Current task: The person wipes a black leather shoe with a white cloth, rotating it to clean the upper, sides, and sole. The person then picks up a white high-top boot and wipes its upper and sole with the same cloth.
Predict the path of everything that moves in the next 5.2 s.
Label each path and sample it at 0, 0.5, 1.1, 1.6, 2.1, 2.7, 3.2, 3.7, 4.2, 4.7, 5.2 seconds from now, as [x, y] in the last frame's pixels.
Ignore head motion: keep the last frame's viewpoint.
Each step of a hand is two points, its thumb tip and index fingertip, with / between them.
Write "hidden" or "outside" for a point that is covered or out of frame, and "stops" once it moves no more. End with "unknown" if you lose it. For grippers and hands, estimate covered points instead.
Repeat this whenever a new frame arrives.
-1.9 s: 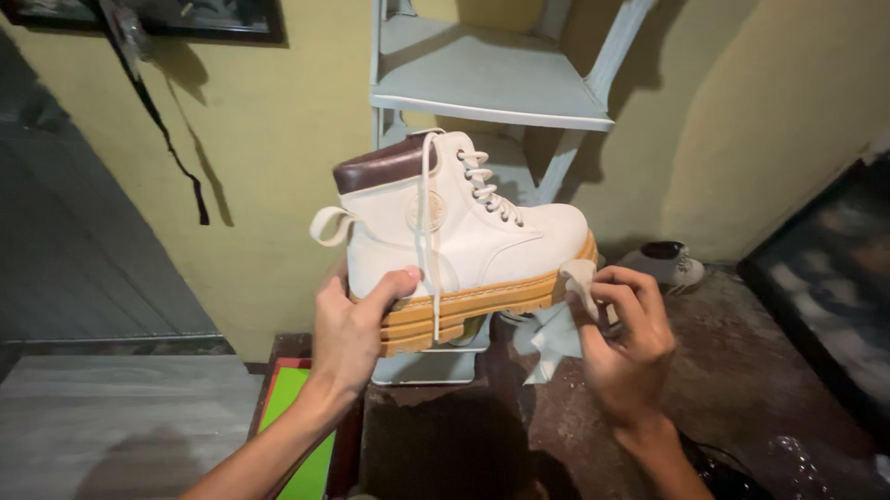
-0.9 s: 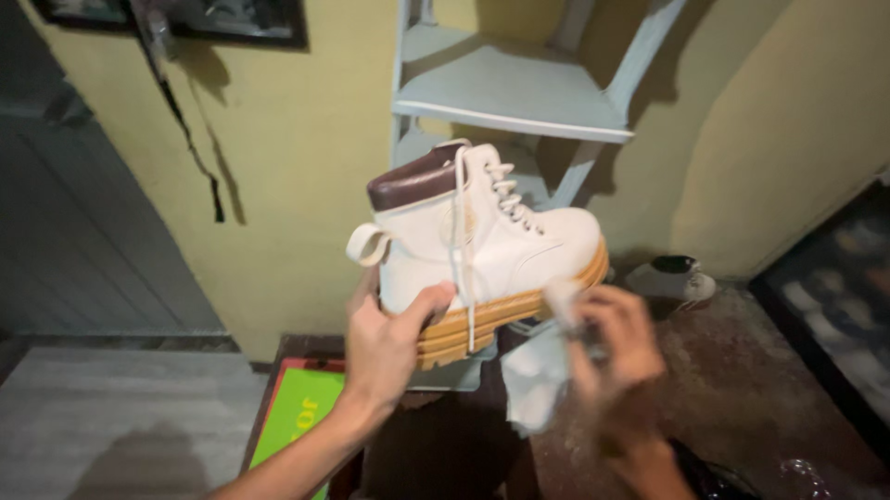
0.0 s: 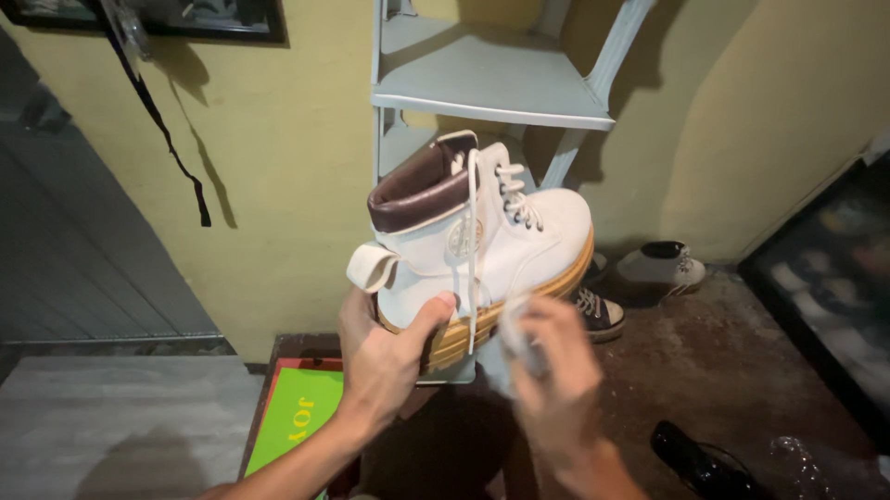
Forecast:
white high-top boot: [473, 253] [489, 269] [528, 345] [479, 265] [462, 256] [467, 257] [467, 255] [480, 253] stops
white cloth: [506, 347] [616, 315] [629, 341] [634, 304] [578, 304] [561, 310] [560, 330] [670, 341] [573, 346] [561, 342] [554, 369]
left hand: [444, 294]/[422, 266] [451, 327]/[423, 269] [442, 338]/[495, 302] [441, 315]/[421, 273] [436, 306]/[412, 254] [448, 305]/[426, 268] [449, 297]/[431, 269] [444, 299]/[441, 277] [452, 305]/[432, 262] [469, 319]/[429, 259] [470, 317]/[427, 260]
right hand: [517, 324]/[523, 315] [647, 274]/[631, 257] [657, 273]/[631, 255] [655, 269]/[652, 267] [605, 288]/[608, 270] [550, 310]/[557, 298] [596, 294]/[602, 284] [741, 266]/[725, 274] [583, 324]/[580, 300] [565, 316]/[556, 295] [567, 314]/[557, 296]

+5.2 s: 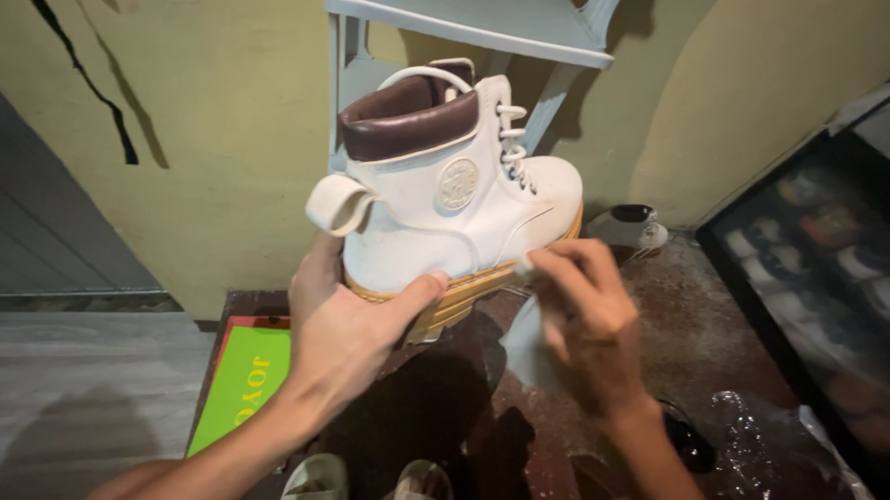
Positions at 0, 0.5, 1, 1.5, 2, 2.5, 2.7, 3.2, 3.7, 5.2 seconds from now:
white high-top boot: [452, 208] [451, 206] [451, 209] [451, 208] [449, 210] [450, 207] [450, 216] [459, 216] [481, 230] [474, 224]
white cloth: [526, 333] [524, 319] [499, 343] [508, 320] [468, 331] [504, 344] [468, 312] [491, 355] [540, 292] [489, 367]
left hand: [439, 277]/[391, 211] [435, 273]/[388, 210] [436, 272]/[392, 212] [434, 268]/[389, 205] [431, 260]/[388, 205] [422, 254]/[387, 210] [424, 248]/[388, 208] [429, 252]/[395, 212] [500, 354]/[448, 236] [465, 346]/[430, 236]
right hand: [543, 276]/[533, 257] [539, 272]/[532, 249] [527, 281]/[517, 261] [525, 284]/[515, 263] [500, 288]/[495, 265] [519, 280]/[512, 256] [492, 292]/[489, 269] [514, 296]/[507, 269] [539, 277]/[544, 263] [501, 300]/[500, 284]

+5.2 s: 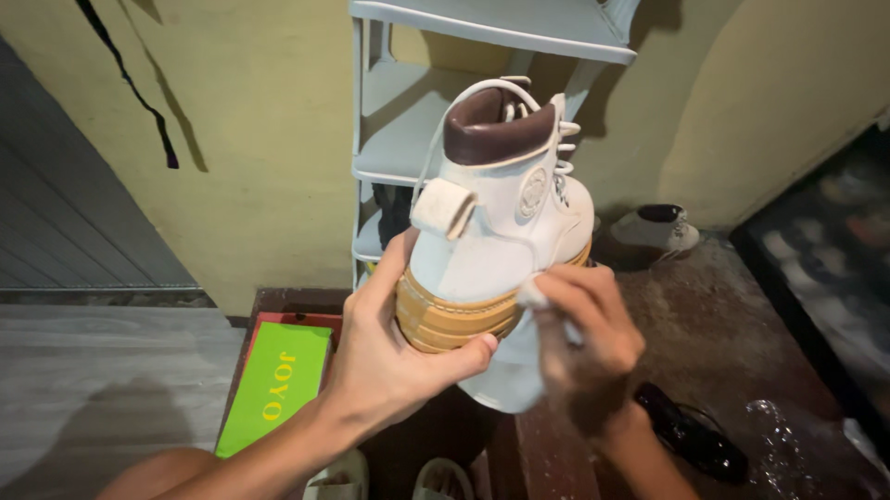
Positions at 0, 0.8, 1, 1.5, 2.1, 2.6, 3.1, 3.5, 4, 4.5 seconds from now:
white high-top boot: [498, 222] [459, 214] [445, 209] [405, 180] [423, 187] [447, 195] [447, 192] [462, 200] [480, 221] [490, 227]
white cloth: [512, 364] [530, 311] [578, 301] [602, 320] [560, 318] [544, 329] [537, 321] [518, 340] [501, 353] [510, 371]
left hand: [489, 342]/[455, 234] [448, 325]/[402, 217] [410, 334]/[371, 221] [332, 301]/[317, 208] [336, 290]/[343, 226] [379, 299]/[351, 229] [389, 293]/[358, 219] [453, 313]/[407, 219] [464, 349]/[420, 232] [480, 354]/[404, 199]
right hand: [524, 298]/[524, 282] [558, 273]/[557, 255] [612, 249]/[611, 234] [689, 239]/[680, 249] [571, 270]/[580, 254] [549, 270]/[562, 250] [549, 270]/[560, 251] [529, 279]/[540, 260] [518, 308]/[527, 288] [524, 307]/[533, 288]

